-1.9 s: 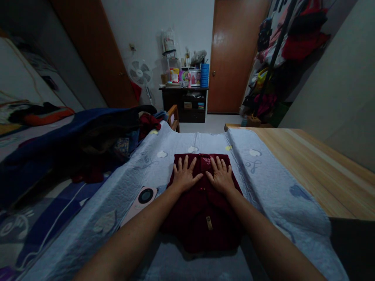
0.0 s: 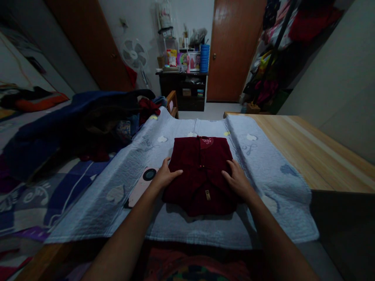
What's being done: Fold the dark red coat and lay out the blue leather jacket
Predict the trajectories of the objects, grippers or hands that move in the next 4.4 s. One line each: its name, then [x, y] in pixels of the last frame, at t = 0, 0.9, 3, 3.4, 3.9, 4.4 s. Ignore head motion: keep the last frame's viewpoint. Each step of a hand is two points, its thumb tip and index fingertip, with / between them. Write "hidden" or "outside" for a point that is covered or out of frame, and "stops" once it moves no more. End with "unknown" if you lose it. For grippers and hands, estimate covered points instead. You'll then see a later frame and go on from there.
dark red coat: [202, 172] [203, 172] [203, 170] [200, 167] [196, 166] [196, 168]
left hand: [182, 171]/[173, 157] [194, 172]/[192, 158] [180, 164]/[180, 154] [181, 145]/[185, 137] [186, 141]/[193, 140] [188, 143]/[194, 134]
right hand: [223, 170]/[226, 160] [214, 165]/[214, 153] unknown

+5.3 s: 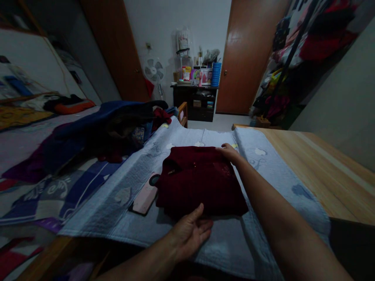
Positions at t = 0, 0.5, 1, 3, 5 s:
dark red coat: [200, 178] [200, 178] [202, 181] [208, 171] [205, 182]
left hand: [202, 205]/[206, 208] [191, 194]/[194, 194] [184, 190]/[183, 183] unknown

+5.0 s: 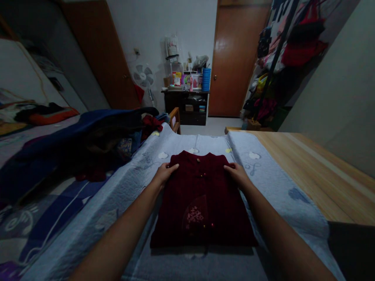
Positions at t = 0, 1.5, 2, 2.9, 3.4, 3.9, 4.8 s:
left hand: [180, 165]/[175, 164] [196, 169]/[187, 160] [198, 173]/[189, 162] [209, 193]/[200, 176] unknown
right hand: [224, 167]/[226, 167] [205, 169]/[209, 160] [206, 172]/[208, 164] [211, 173]/[214, 164] unknown

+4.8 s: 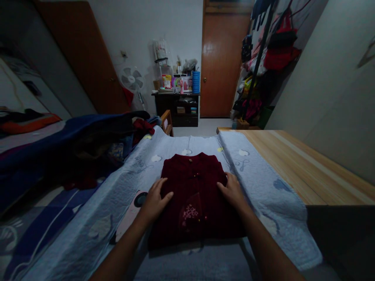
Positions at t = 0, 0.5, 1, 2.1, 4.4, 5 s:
dark red coat: [194, 196] [194, 194] [194, 194] [235, 161] hidden [278, 142]
left hand: [172, 192]/[169, 180] [172, 190]/[171, 188] [172, 186]/[175, 187] [210, 152]/[205, 137] unknown
right hand: [218, 182]/[222, 172] [220, 184]/[220, 186] [220, 184]/[217, 174] [261, 154]/[254, 142] unknown

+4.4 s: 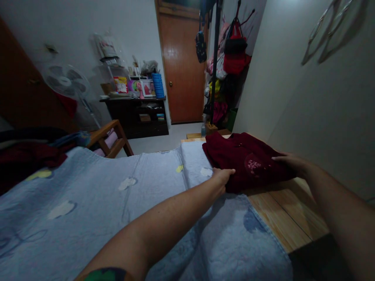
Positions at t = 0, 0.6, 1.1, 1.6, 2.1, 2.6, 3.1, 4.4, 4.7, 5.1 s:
dark red coat: hidden [245, 150] [244, 157] stops

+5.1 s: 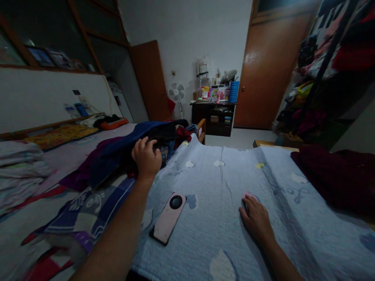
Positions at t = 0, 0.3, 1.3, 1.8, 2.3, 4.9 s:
blue leather jacket: [129, 142] [131, 140] [148, 129] [163, 145] [171, 152] [178, 174]
left hand: [159, 150]/[158, 143] [132, 149]/[125, 138] [141, 119]/[139, 106] [208, 149]/[217, 133] [215, 189]/[226, 169] [207, 147]/[204, 149]
right hand: [242, 209]/[242, 199] [242, 208]/[242, 199] [242, 208]/[242, 199] [209, 189]/[227, 162] unknown

